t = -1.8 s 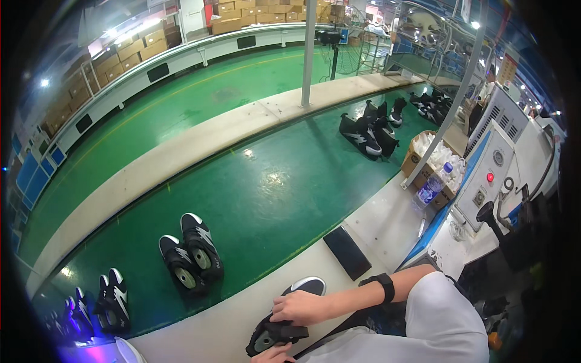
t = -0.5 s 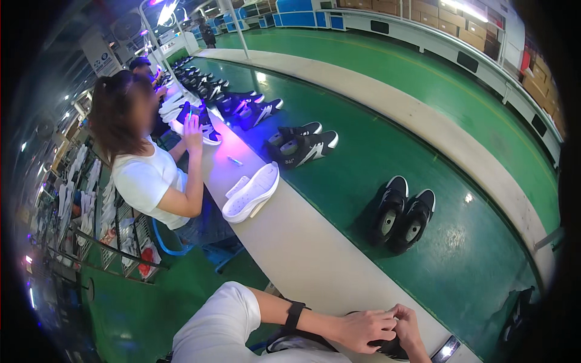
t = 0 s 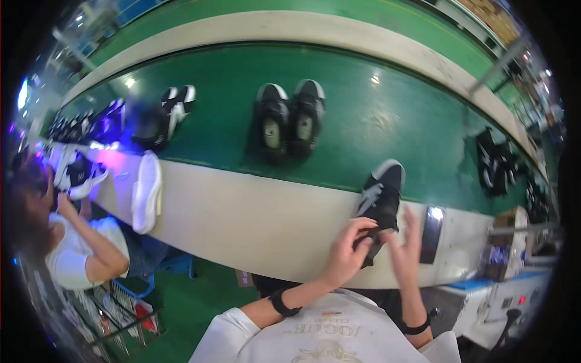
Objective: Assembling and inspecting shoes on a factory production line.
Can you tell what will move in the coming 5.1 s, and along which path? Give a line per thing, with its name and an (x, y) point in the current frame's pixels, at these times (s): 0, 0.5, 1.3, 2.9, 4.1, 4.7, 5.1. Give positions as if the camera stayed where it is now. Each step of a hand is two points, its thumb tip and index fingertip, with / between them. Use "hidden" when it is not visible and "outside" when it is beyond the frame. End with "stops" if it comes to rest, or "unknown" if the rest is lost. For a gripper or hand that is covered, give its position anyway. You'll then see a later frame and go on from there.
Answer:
black and white sneaker upper on a last: (378, 209) (353, 129) stops
black and white sneaker upper on a last: (488, 165) (488, 165) (483, 157) (369, 249) (361, 243) (360, 248) (301, 207)
left hand: (369, 238)/(373, 226) (302, 254)/(306, 232) (303, 258)/(300, 235) (322, 286)/(327, 281) (343, 269)/(345, 258) (338, 269)/(339, 258) (282, 239)/(269, 227)
right hand: (385, 232)/(404, 209) (383, 139)/(399, 126) (474, 165)/(489, 168) (343, 271)/(339, 254) (373, 261)/(373, 255) (316, 235)/(319, 230) (482, 170)/(490, 165)

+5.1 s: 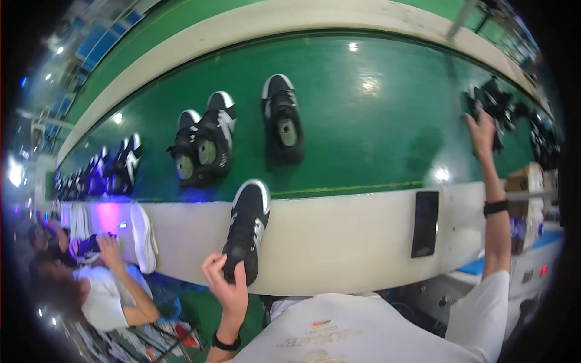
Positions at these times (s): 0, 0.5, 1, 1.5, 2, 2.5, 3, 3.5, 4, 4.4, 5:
black and white sneaker upper on a last: (246, 231) (246, 132) (235, 144) (199, 160) stops
black and white sneaker upper on a last: (482, 120) (479, 123) (443, 125) (321, 236) (307, 270) (317, 266) (313, 261) (304, 266) (315, 255) (323, 241) (335, 239)
left hand: (240, 265)/(224, 258) (244, 152)/(231, 140) (231, 152)/(214, 139) (333, 261)/(308, 229) (306, 257)/(312, 243) (322, 279)/(323, 237) (283, 248)/(282, 245) (290, 311)/(295, 309) (304, 278)/(297, 263) (294, 243)/(284, 230) (303, 241)/(295, 231)
right hand: (468, 115)/(477, 107) (482, 129)/(486, 127) (442, 130)/(452, 137) (329, 290)/(348, 253) (307, 301)/(299, 274) (309, 275)/(302, 284) (301, 285)/(301, 252) (307, 291)/(291, 263) (318, 251)/(315, 222) (299, 243)/(296, 237) (322, 290)/(315, 268)

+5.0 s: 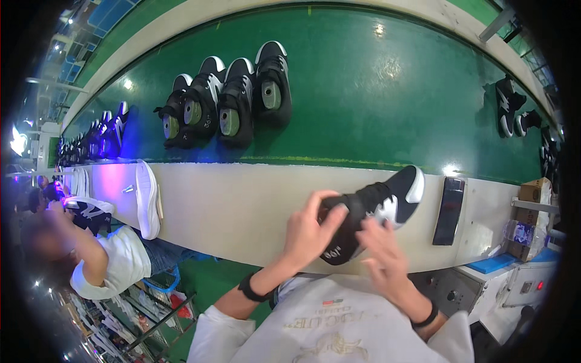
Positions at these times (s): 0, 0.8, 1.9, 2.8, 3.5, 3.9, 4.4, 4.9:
black and white sneaker upper on a last: (272, 84) (331, 88) (320, 88) (270, 87) stops
black and white sneaker upper on a last: (368, 214) (345, 222) (242, 98) stops
black and white sneaker upper on a last: (507, 106) (507, 106) (505, 99) (419, 128) (347, 239) (359, 247) (340, 258) (336, 245)
left hand: (340, 209)/(332, 197) (332, 124)/(317, 94) (328, 101)/(310, 74) (336, 113)/(308, 75) (336, 214)/(335, 208) (346, 239)/(341, 234) (369, 306)/(375, 290) (328, 280)/(346, 272)
right hand: (352, 267)/(350, 241) (339, 271)/(345, 227) (490, 112)/(505, 118) (431, 171)/(432, 128) (380, 251)/(355, 231) (386, 247)/(359, 225) (388, 244)/(363, 227) (358, 263)/(345, 226)

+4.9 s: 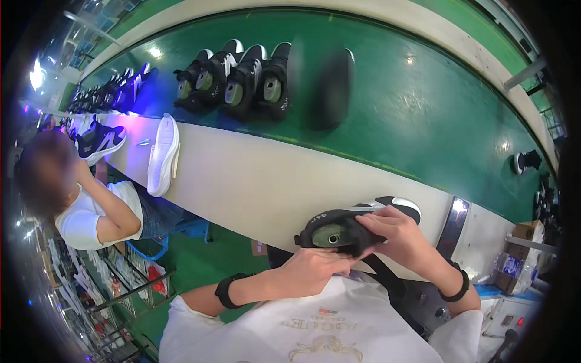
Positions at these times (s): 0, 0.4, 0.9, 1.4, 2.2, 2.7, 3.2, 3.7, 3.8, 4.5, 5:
black and white sneaker upper on a last: (356, 229) (372, 225) (373, 220) (360, 225) (274, 186) stops
black and white sneaker upper on a last: (526, 162) (526, 162) (526, 162) (526, 162) (520, 157) (517, 154) (466, 145) (383, 225) (378, 227) (376, 229) (359, 239)
left hand: (335, 269)/(355, 262) (356, 258)/(359, 236) (351, 241)/(355, 226) (339, 240)/(348, 226) (334, 223)/(337, 195) (321, 227)/(321, 197) (338, 218)/(337, 187) (337, 240)/(340, 222) (338, 242)/(338, 225) (340, 222)/(349, 207) (357, 214)/(356, 212)
right hand: (366, 256)/(361, 218) (353, 250)/(357, 222) (388, 268)/(387, 261) (326, 202)/(333, 200) (508, 150)/(515, 168) (510, 147)/(517, 164) (452, 140)/(448, 142) (391, 238)/(377, 206) (389, 240)/(375, 207) (394, 243)/(382, 209) (384, 255)/(374, 224)

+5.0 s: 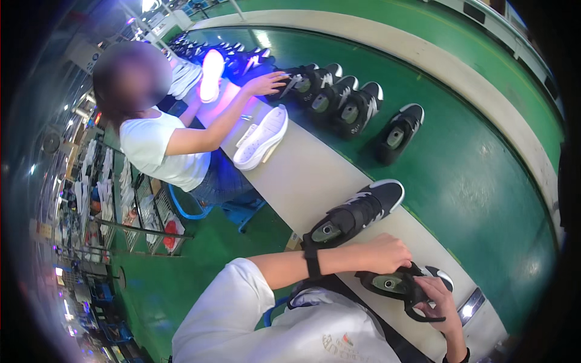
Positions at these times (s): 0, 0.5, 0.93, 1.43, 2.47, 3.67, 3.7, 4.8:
black and white sneaker upper on a last: (354, 215) (354, 215) (354, 215) (354, 215) (366, 208) hidden hidden hidden
black and white sneaker upper on a last: (404, 284) (404, 282) (403, 286) (425, 266) (419, 267) hidden hidden hidden
left hand: (405, 267)/(403, 264) (371, 308)/(383, 306) (401, 299)/(407, 285) (398, 295)/(409, 280) (347, 244)/(361, 214) (382, 277)/(393, 256) (381, 278)/(392, 257) (362, 278)/(371, 254)
right hand: (411, 308)/(417, 278) (409, 310)/(417, 274) (403, 304)/(415, 282) (416, 320)/(421, 312) (419, 277)/(417, 276) unknown

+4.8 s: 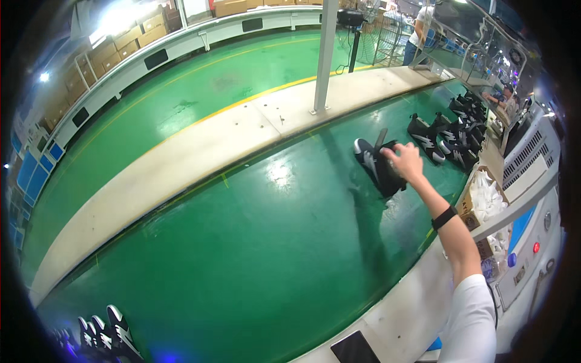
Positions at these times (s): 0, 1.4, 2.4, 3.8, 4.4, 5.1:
black and white sneaker upper on a last: hidden outside (137, 345) outside stops
black and white sneaker upper on a last: hidden outside (155, 337) outside stops
black and white sneaker upper on a last: (379, 167) outside outside outside outside outside
left hand: outside outside (161, 355)/(141, 343) outside outside outside
right hand: (382, 153)/(397, 148) outside outside outside outside outside

